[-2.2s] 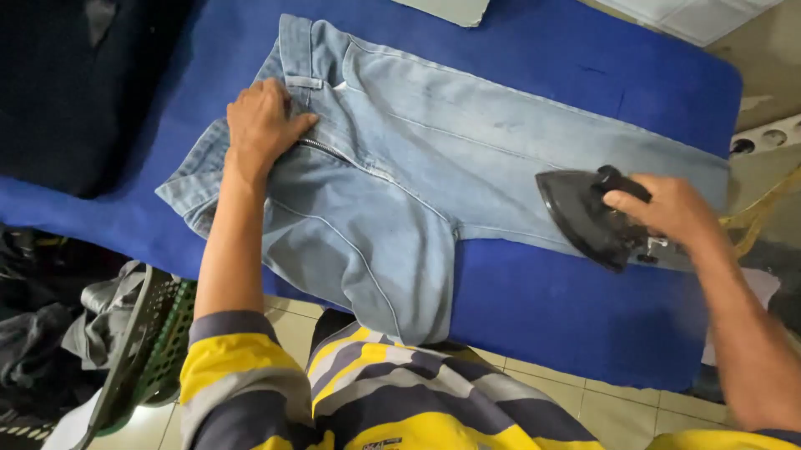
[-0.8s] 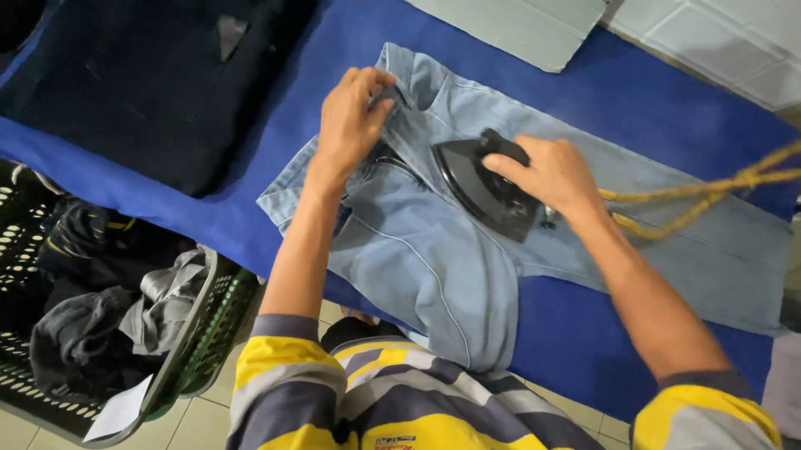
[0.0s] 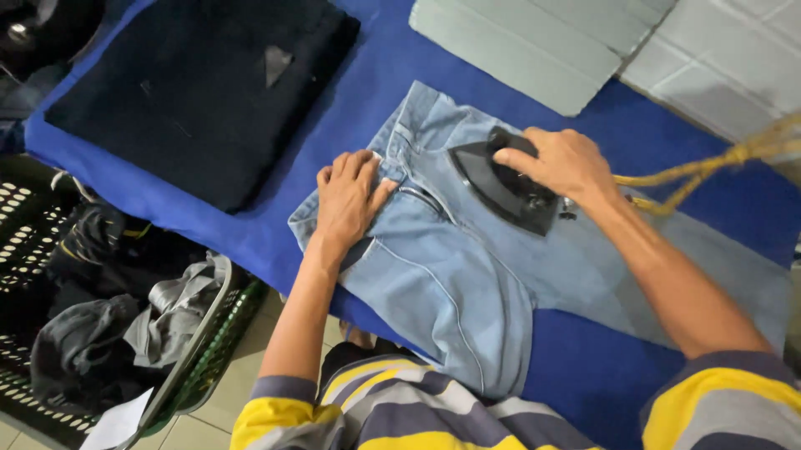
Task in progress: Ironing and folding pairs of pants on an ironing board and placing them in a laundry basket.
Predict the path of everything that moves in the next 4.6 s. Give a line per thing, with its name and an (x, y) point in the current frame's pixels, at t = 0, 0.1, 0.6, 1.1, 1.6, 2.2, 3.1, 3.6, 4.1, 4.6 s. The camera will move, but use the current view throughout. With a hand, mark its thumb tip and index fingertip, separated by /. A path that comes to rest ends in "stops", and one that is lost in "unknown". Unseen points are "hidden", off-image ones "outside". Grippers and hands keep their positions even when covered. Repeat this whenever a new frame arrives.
light blue jeans: (513, 244) (513, 243) (508, 256) (513, 245) (521, 241) (524, 243) (519, 246) (506, 243) (466, 222) (437, 230)
black steam iron: (507, 181) (521, 156) (527, 208) (616, 252) (615, 286) (731, 410) outside hidden hidden hidden
left hand: (392, 185)/(378, 162) (393, 186)/(378, 162) (393, 187)/(379, 163) (392, 184)/(377, 165) (395, 187)/(379, 169) (389, 185)/(378, 167) (386, 185)/(374, 163) (313, 237)/(297, 216) (292, 204)/(285, 212) (329, 225)/(342, 213)
right hand: (496, 155)/(530, 159) (514, 121)/(549, 133) (529, 182)/(558, 202) (617, 225)/(641, 236) (626, 266)/(639, 278) (752, 386)/(757, 407) outside (502, 115)/(503, 98) (480, 61)/(501, 62) (444, 139)/(473, 142)

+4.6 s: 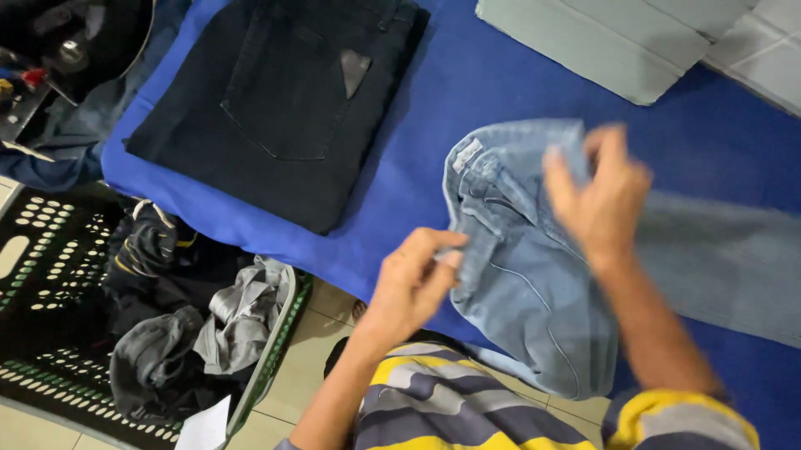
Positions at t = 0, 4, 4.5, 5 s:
light blue jeans: (563, 256) (540, 269) (556, 270) (571, 271)
left hand: (453, 258)/(463, 244) (195, 231)/(189, 247) unknown
right hand: (552, 153)/(585, 155) outside unknown

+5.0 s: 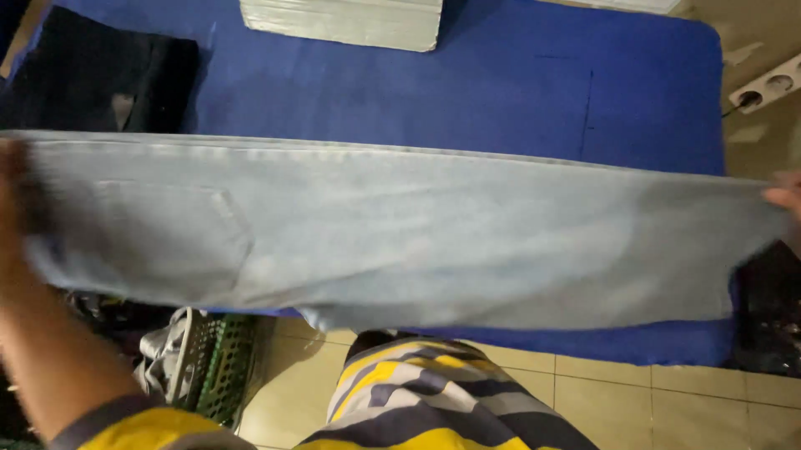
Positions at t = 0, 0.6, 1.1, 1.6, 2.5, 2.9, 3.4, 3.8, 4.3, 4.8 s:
light blue jeans: (400, 238) (394, 229) (397, 218) (401, 211) (390, 213) (388, 217) (386, 211) (385, 210) (378, 214) (359, 234)
black steam iron: (768, 302) (768, 302) (768, 302) (768, 302) (768, 302) outside (790, 271) (705, 203) (541, 185) (358, 158)
left hand: (37, 135)/(40, 164) (286, 149)/(288, 135) (311, 149)/(310, 123) (321, 169)/(314, 136) (321, 172)/(312, 142) (320, 173)/(310, 142) (322, 170)/(312, 140) (323, 170)/(313, 140) (318, 170)/(311, 142) (281, 156)/(264, 124)
right hand: (742, 191)/(757, 190) (691, 179)/(704, 172) (712, 170)/(721, 155) (659, 220)/(680, 180) (712, 243)/(732, 213) outside outside (723, 151)/(728, 172) (524, 161)/(548, 152) (313, 130)/(360, 123)

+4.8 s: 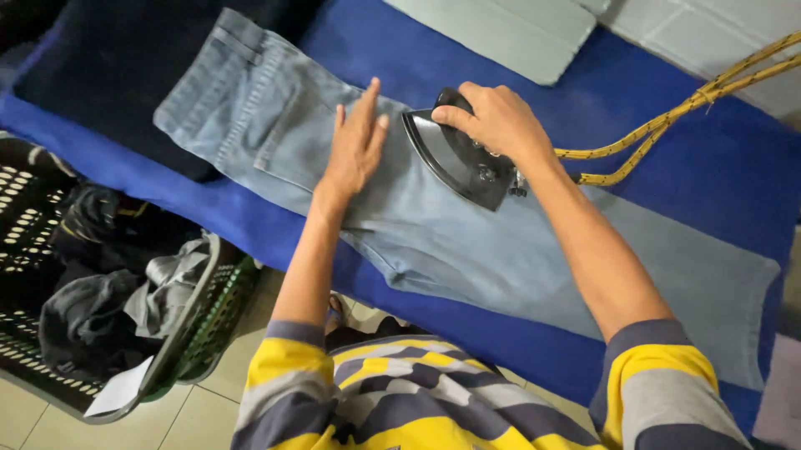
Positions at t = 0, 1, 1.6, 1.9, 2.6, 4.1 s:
light blue jeans: (432, 225) (408, 183) (413, 206) (430, 203) (453, 210) (435, 189)
black steam iron: (461, 153) (462, 247) (563, 223) (562, 312) (666, 285) (436, 277)
left hand: (383, 125)/(376, 87) (315, 149)/(309, 116) (341, 208)/(351, 198) (413, 284)/(410, 265) (395, 292)/(411, 284) (306, 196)/(295, 158)
right hand: (435, 113)/(481, 120) (464, 232)/(491, 219) (570, 177)/(585, 197) (563, 303)/(583, 281) (675, 254)/(680, 256) (415, 268)/(450, 258)

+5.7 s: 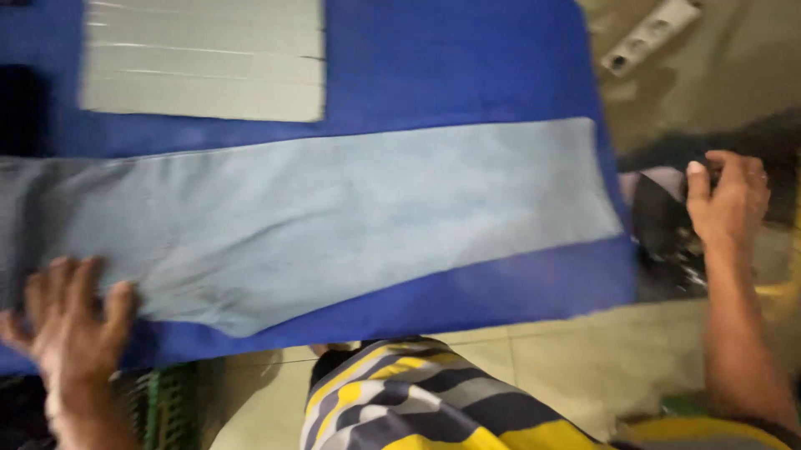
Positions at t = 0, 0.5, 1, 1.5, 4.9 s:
light blue jeans: (275, 225) (295, 229) (283, 229) (277, 237) (335, 208)
pale grey folding board: (204, 56) (204, 56) outside (117, 46) (117, 46)
left hand: (123, 288)/(98, 262) (33, 200)/(32, 174) (16, 186)/outside (16, 202)/(3, 154) (281, 134)/(279, 114)
right hand: (697, 170)/(710, 158) (294, 122)/(276, 86) outside (310, 10)/outside unknown

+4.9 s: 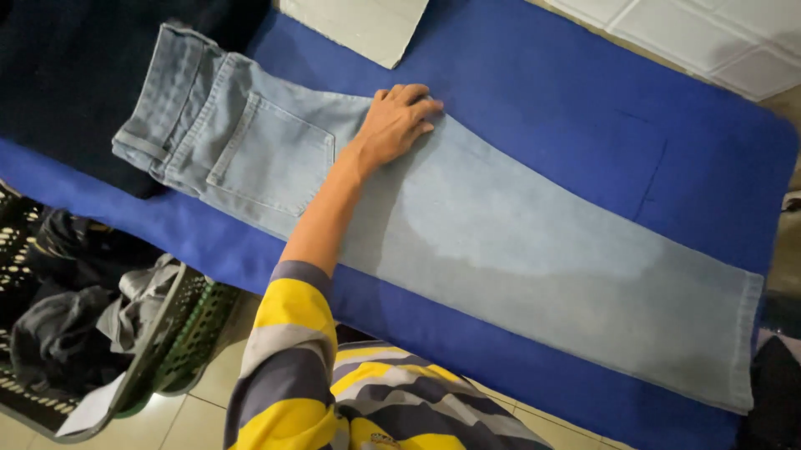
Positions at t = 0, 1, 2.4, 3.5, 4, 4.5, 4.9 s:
light blue jeans: (432, 212) (392, 194) (395, 199) (398, 196) (399, 210) (386, 203) (383, 203)
left hand: (428, 128)/(436, 109) (402, 147)/(409, 132) (394, 116)/(404, 111) (420, 131)/(433, 123) (434, 158)/(450, 135) (494, 175)/(490, 169) (479, 172)/(495, 163)

